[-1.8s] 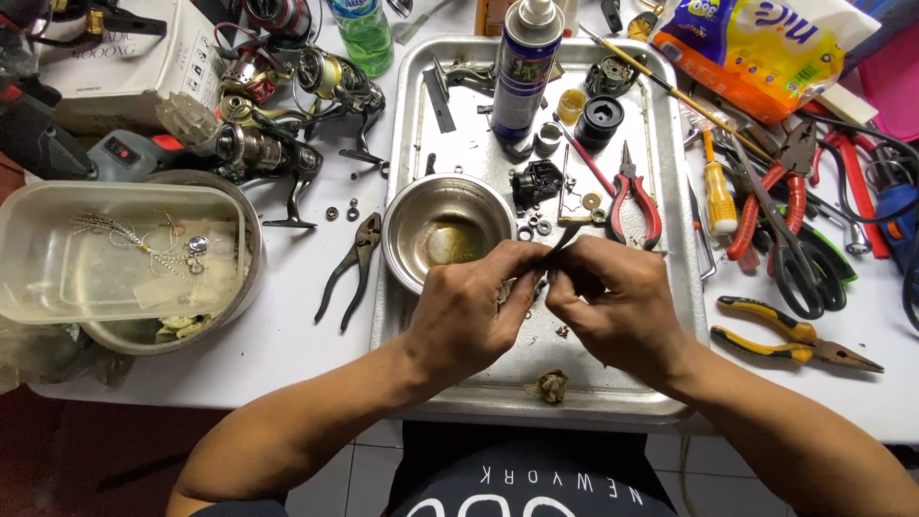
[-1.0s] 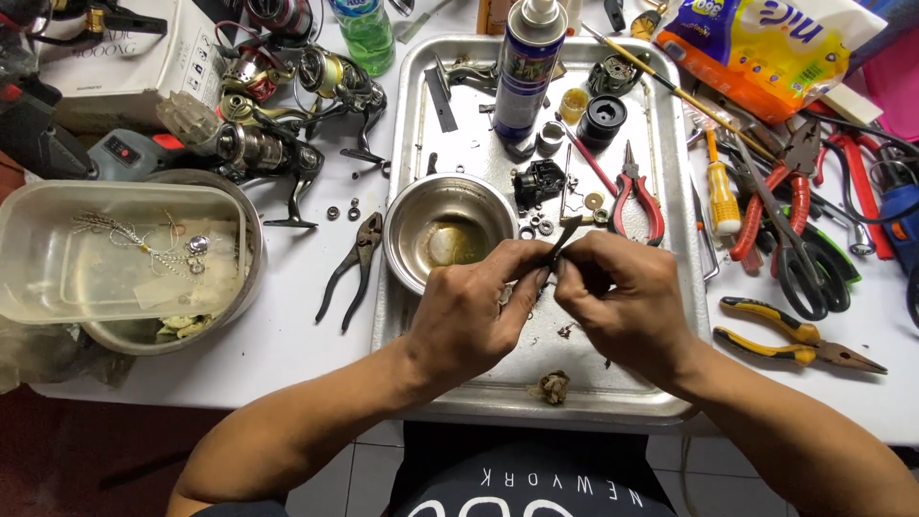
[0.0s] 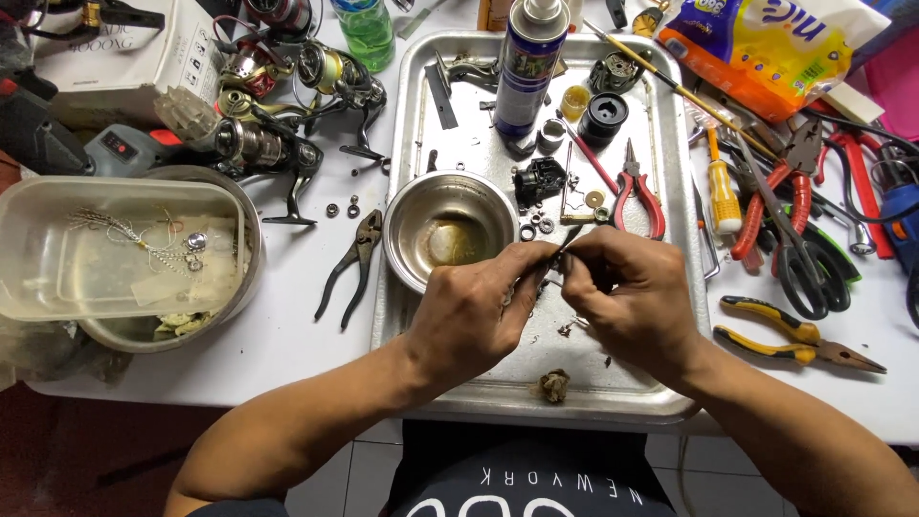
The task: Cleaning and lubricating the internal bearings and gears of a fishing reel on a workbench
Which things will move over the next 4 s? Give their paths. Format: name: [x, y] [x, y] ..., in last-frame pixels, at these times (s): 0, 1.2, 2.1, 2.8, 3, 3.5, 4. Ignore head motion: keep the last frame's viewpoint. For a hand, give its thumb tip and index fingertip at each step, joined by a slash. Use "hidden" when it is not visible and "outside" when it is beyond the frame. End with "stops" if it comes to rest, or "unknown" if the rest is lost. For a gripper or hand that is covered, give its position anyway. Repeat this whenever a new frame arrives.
left hand: [540, 271]/[559, 259] [538, 272]/[562, 250] [539, 270]/[566, 247] [541, 264]/[554, 249] [542, 260]/[551, 250] [539, 266]/[540, 268] [539, 268]/[552, 249]

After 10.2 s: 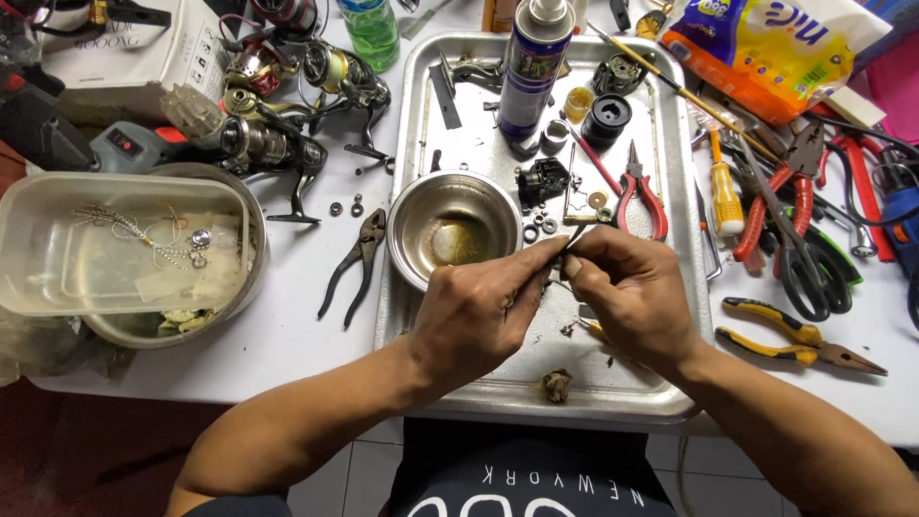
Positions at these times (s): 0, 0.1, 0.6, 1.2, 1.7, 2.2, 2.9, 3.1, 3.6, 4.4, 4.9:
black sandpaper strip: [572, 241] [573, 241] [568, 239] [575, 241] [573, 242] [566, 240] [545, 242] [545, 253] [543, 248] [574, 245] [561, 250]
small metal reel part: [560, 269] [560, 268] [562, 268] hidden hidden [564, 267] [561, 288] [559, 297] [553, 272] [561, 259] [558, 264]
left hand: [544, 267]/[570, 242] [543, 269]/[570, 240] [543, 269]/[569, 244] [542, 269]/[568, 243] [541, 269]/[568, 246] [542, 270]/[565, 249] [534, 285]/[552, 283] [548, 289]/[556, 284] [549, 273]/[554, 278] [538, 276]/[566, 249] [550, 274]/[562, 261]
right hand: [569, 263]/[566, 277] [558, 273]/[559, 289] [571, 262]/[565, 274] [561, 273]/[556, 288] [561, 272]/[559, 288] [574, 255]/[567, 268] [578, 286]/[573, 304] [569, 299]/[563, 314] [562, 285]/[548, 284] [562, 261]/[565, 268] [560, 262]/[561, 266]

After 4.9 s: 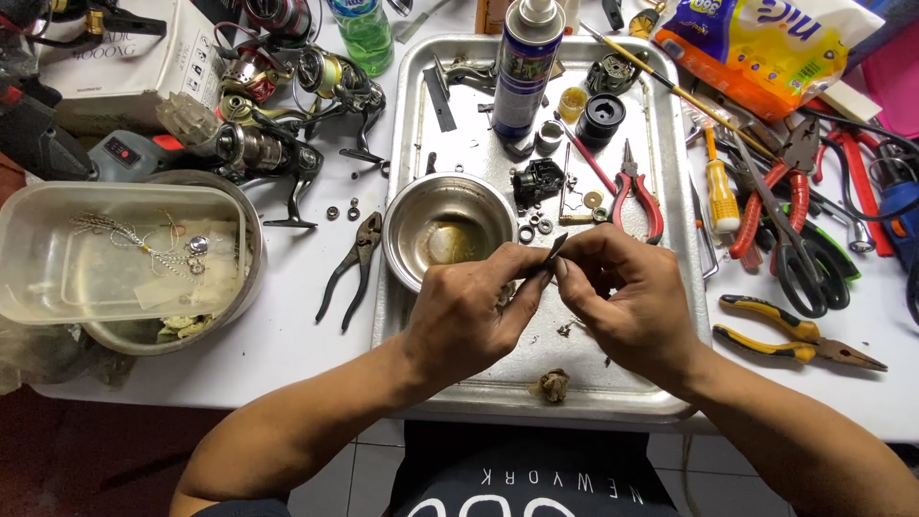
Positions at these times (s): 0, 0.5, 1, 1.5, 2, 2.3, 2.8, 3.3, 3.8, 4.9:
left hand: [543, 274]/[554, 262] [534, 270]/[554, 251] [532, 274]/[552, 256] [534, 273]/[554, 252] [532, 272]/[554, 251] [534, 269]/[557, 247] [532, 271]/[555, 249] [529, 261]/[538, 247] [534, 263]/[542, 259] [544, 270]/[564, 249]
right hand: [553, 262]/[555, 266] [555, 256]/[553, 261] [552, 262]/[559, 272] [562, 254]/[563, 266] [560, 252]/[562, 267] [549, 262]/[557, 272] [556, 261]/[558, 268] [565, 245]/[559, 260] [544, 261]/[547, 271] [557, 251]/[555, 267]

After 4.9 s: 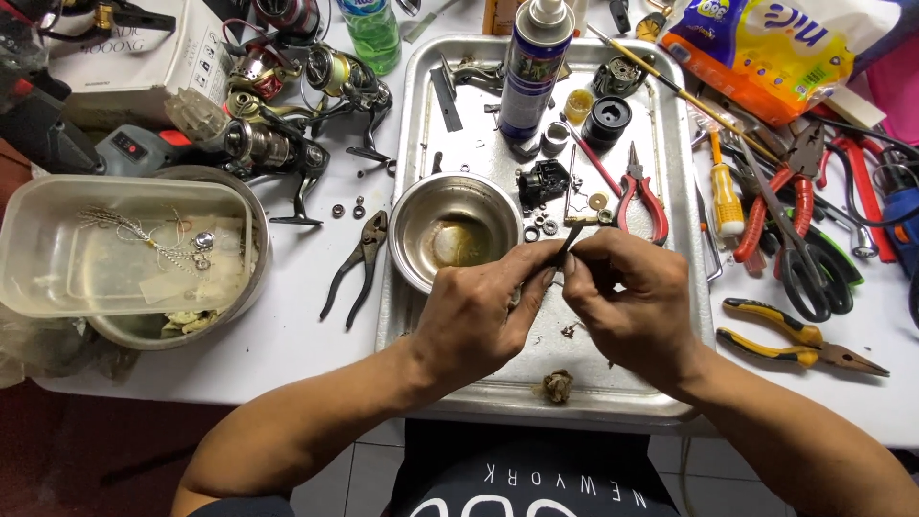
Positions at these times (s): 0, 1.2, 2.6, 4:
left hand: [552, 270]/[573, 248] [541, 267]/[555, 259] [543, 267]/[564, 242] [536, 269]/[564, 249]
right hand: [565, 250]/[563, 267] [548, 267]/[559, 281] [592, 230]/[580, 249] [557, 265]/[559, 282]

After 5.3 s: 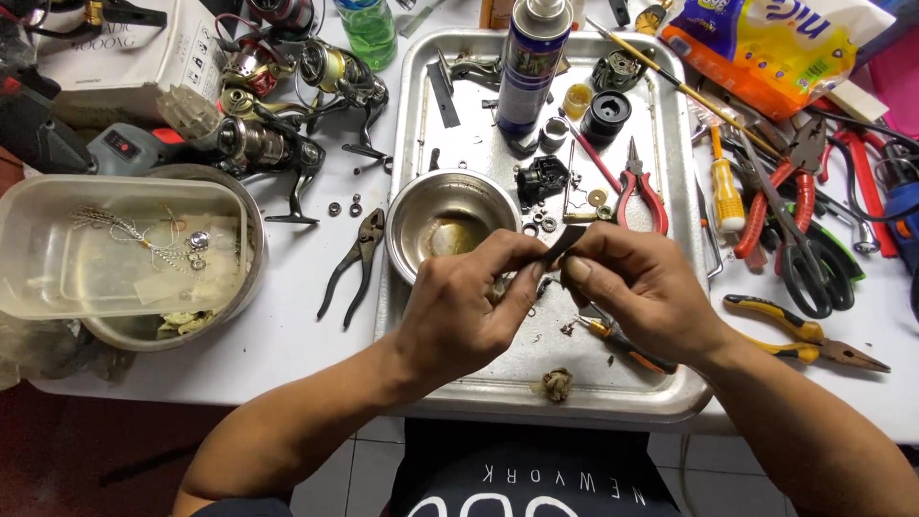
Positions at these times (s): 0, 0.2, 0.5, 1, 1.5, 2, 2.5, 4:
small metal reel part: [561, 263] [555, 274] [552, 279] [553, 276] [555, 273] hidden hidden hidden
left hand: [541, 267]/[556, 257] [542, 270]/[551, 265] [549, 274]/[550, 276] [548, 274]/[552, 275] [548, 275]/[556, 274] [549, 268]/[563, 260] stops
right hand: [572, 260]/[562, 279] [566, 274]/[558, 289] [558, 279]/[564, 297] [563, 280]/[561, 278] [561, 273]/[557, 274] [566, 259]/[563, 269] [560, 256]/[560, 269] [562, 246]/[560, 263]

